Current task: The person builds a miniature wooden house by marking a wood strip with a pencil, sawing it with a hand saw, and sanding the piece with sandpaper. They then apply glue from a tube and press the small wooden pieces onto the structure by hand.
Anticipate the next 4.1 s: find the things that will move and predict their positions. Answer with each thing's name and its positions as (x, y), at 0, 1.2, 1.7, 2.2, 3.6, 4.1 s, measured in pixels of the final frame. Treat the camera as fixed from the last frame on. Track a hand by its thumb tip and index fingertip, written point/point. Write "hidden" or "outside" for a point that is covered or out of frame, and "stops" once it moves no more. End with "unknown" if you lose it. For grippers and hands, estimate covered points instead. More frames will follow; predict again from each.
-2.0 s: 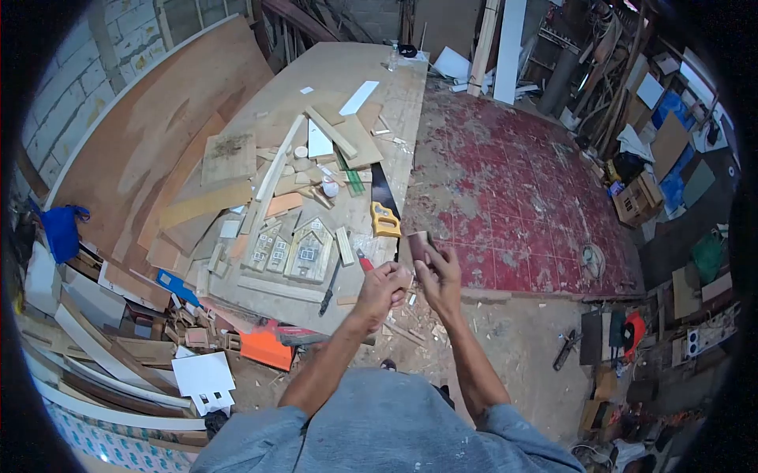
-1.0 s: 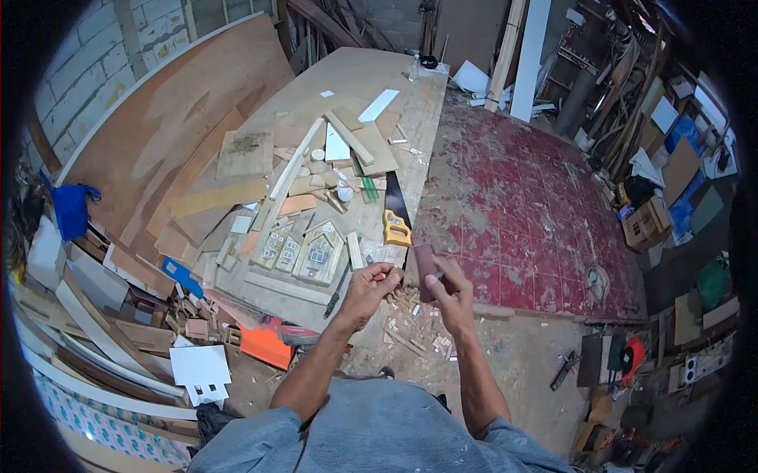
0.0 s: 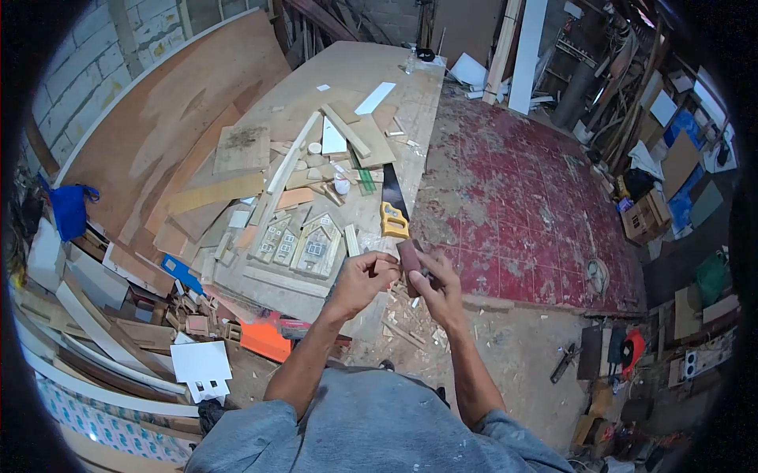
dark red sandpaper block: (410, 265) (422, 283) (419, 274) (412, 259) (365, 260) (300, 262)
small thin wood piece: (392, 267) (390, 273) (388, 268) (379, 272) (350, 252) (294, 253)
left hand: (398, 279)/(396, 264) (389, 267)/(397, 258) (377, 279)/(392, 267) (376, 265)/(386, 259) (356, 253)/(362, 250) (295, 254)/(301, 254)
right hand: (413, 279)/(417, 255) (414, 285)/(409, 261) (413, 294)/(400, 275) (411, 283)/(406, 258) (363, 265)/(369, 239) (295, 260)/(307, 248)

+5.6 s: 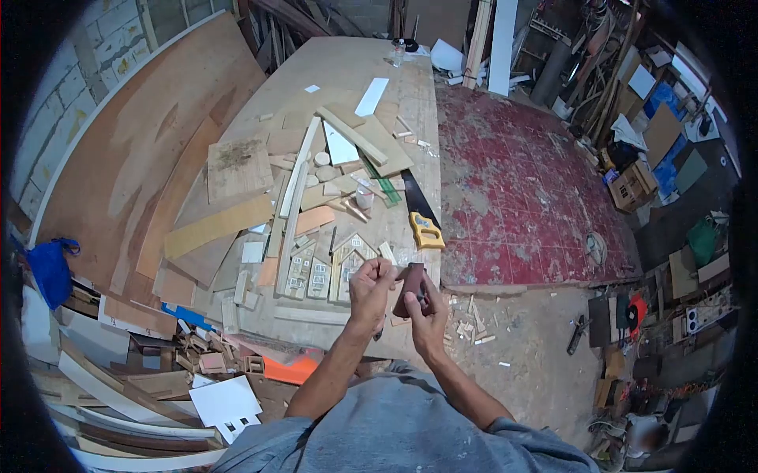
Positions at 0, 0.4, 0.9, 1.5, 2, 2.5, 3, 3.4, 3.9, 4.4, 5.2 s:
dark red sandpaper block: (410, 287) (437, 247) (409, 290) (435, 307) (416, 252) (409, 247) stops
small thin wood piece: (394, 273) (410, 278) (394, 274) (359, 339) (347, 350) (353, 371) (355, 331) (340, 320) (337, 292) (362, 252) (345, 248)
short pale wood block: (387, 252) (387, 252) (387, 252) (387, 252) (387, 252) (387, 252) (387, 252) (387, 252) (387, 249) (378, 261) (355, 259)
left hand: (394, 270)/(390, 263) (407, 275)/(405, 265) (397, 278)/(396, 268) (361, 340)/(363, 329) (363, 358)/(345, 342) (365, 371)/(347, 366) (361, 333)/(357, 325) (344, 326)/(339, 308) (334, 292)/(329, 285) (358, 259)/(355, 251) (343, 257)/(346, 249)
right hand: (409, 286)/(422, 263) (439, 252)/(443, 238) (411, 301)/(420, 277) (424, 309)/(428, 293) (415, 253)/(420, 238) (420, 276)/(419, 263) (415, 335)/(415, 329) (412, 310)/(416, 300) (388, 263)/(394, 258) (389, 282)/(393, 260) (368, 285)/(371, 258)

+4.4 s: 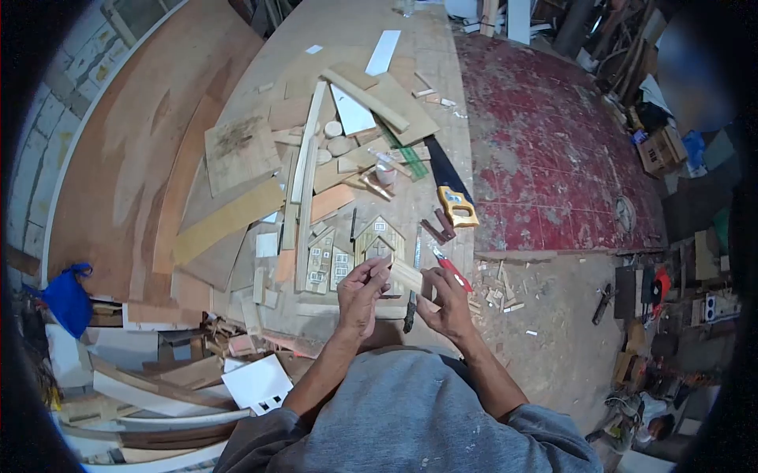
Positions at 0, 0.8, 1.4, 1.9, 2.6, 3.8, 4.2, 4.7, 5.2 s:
small thin wood piece: (388, 263) (367, 260) (373, 264) (376, 263) (372, 258) (372, 283) (382, 286) (361, 287) (361, 310)
short pale wood block: (407, 277) (373, 287) (384, 290) (392, 291) (384, 285) (384, 309) (389, 312) (359, 322) (342, 352)
left hand: (383, 273)/(380, 260) (366, 272)/(368, 259) (369, 273)/(374, 261) (375, 277)/(379, 258) (358, 267)/(370, 257) (365, 283)/(373, 278) (384, 298)/(384, 284) (366, 307)/(365, 284) (359, 332)/(366, 307)
right hand: (421, 297)/(425, 273) (397, 308)/(399, 279) (402, 312)/(407, 282) (405, 309)/(411, 280) (399, 310)/(405, 281) (399, 327)/(404, 299) (393, 329)/(402, 308) (374, 325)/(381, 309) (364, 322)/(365, 307)

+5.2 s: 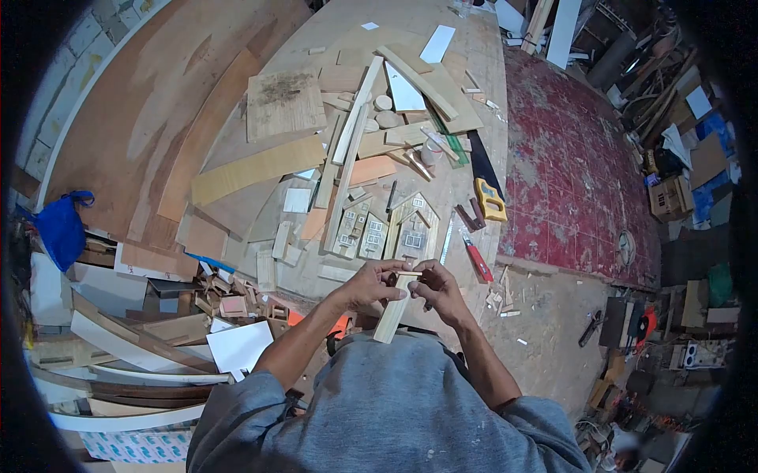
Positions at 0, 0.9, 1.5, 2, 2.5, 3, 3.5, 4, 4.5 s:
small thin wood piece: (409, 273) (408, 280) (409, 287) (416, 293) (421, 294) (439, 259) (447, 204) stops
short pale wood block: (393, 310) (389, 315) (389, 314) (396, 329) (403, 333) (438, 301) (461, 232) stops
left hand: (403, 295)/(411, 271) (402, 301)/(407, 277) (405, 307)/(413, 282) (414, 311)/(422, 291) (419, 311)/(423, 291) (440, 278)/(436, 257) (452, 216)/(445, 204) (437, 200)/(437, 200) (439, 205)/(439, 206)
right hand: (412, 285)/(414, 270) (408, 292)/(412, 278) (412, 301)/(420, 285) (421, 307)/(424, 291) (424, 305)/(427, 294) (449, 282)/(455, 252) (465, 241)/(467, 221) (462, 239)/(462, 218) (465, 246)/(464, 224)

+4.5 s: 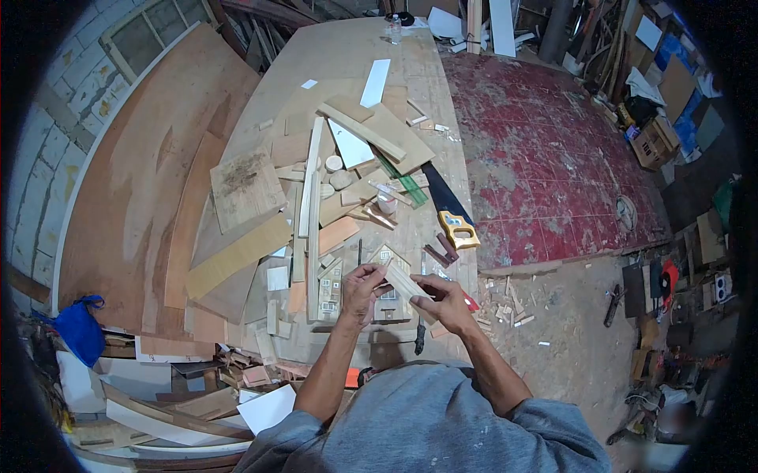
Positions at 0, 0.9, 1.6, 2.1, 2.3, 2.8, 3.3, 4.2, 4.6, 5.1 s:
short pale wood block: (409, 290) (416, 291) (409, 295) (410, 289) (411, 290) (410, 292) (411, 293) (365, 278) (375, 240) (380, 218)
left hand: (381, 268)/(383, 269) (391, 270)/(393, 271) (388, 268)/(391, 265) (390, 265)/(394, 259) (391, 264)/(394, 259) (391, 268)/(395, 263) (393, 269)/(396, 263) (365, 272)/(368, 273) (375, 232)/(378, 234) (382, 229)/(376, 200)
right hand: (414, 301)/(411, 279) (423, 303)/(421, 281) (411, 304)/(415, 280) (412, 301)/(417, 277) (413, 302)/(418, 278) (413, 305)/(418, 280) (414, 305)/(418, 282) (397, 227)/(399, 220) (401, 197)/(399, 188) (412, 187)/(408, 183)

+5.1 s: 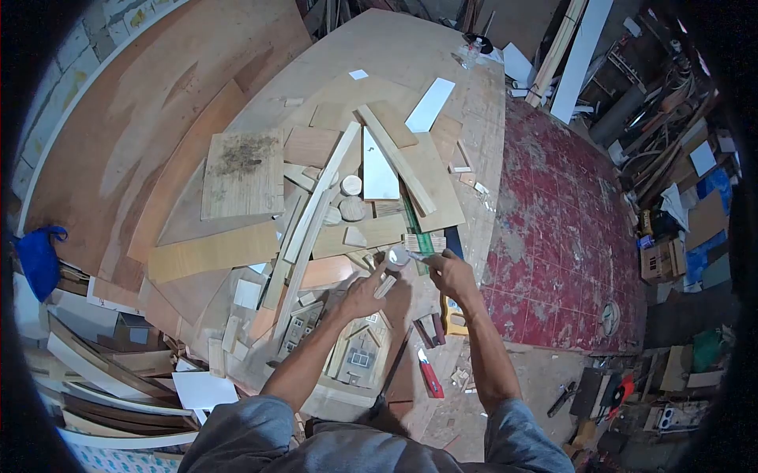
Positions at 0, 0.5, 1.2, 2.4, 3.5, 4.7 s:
short pale wood block: (384, 287) (383, 286) (371, 358) (323, 382) outside outside
thin glue applicator stick: (419, 258) (420, 284) (420, 344) (416, 285) hidden hidden
left hand: (382, 301)/(386, 264) (383, 295)/(382, 270) (386, 349)/(377, 333) (326, 386)/(315, 373) outside outside
right hand: (433, 268)/(430, 261) (403, 256)/(409, 254) (449, 366)/(447, 349) (437, 307)/(437, 293) outside outside

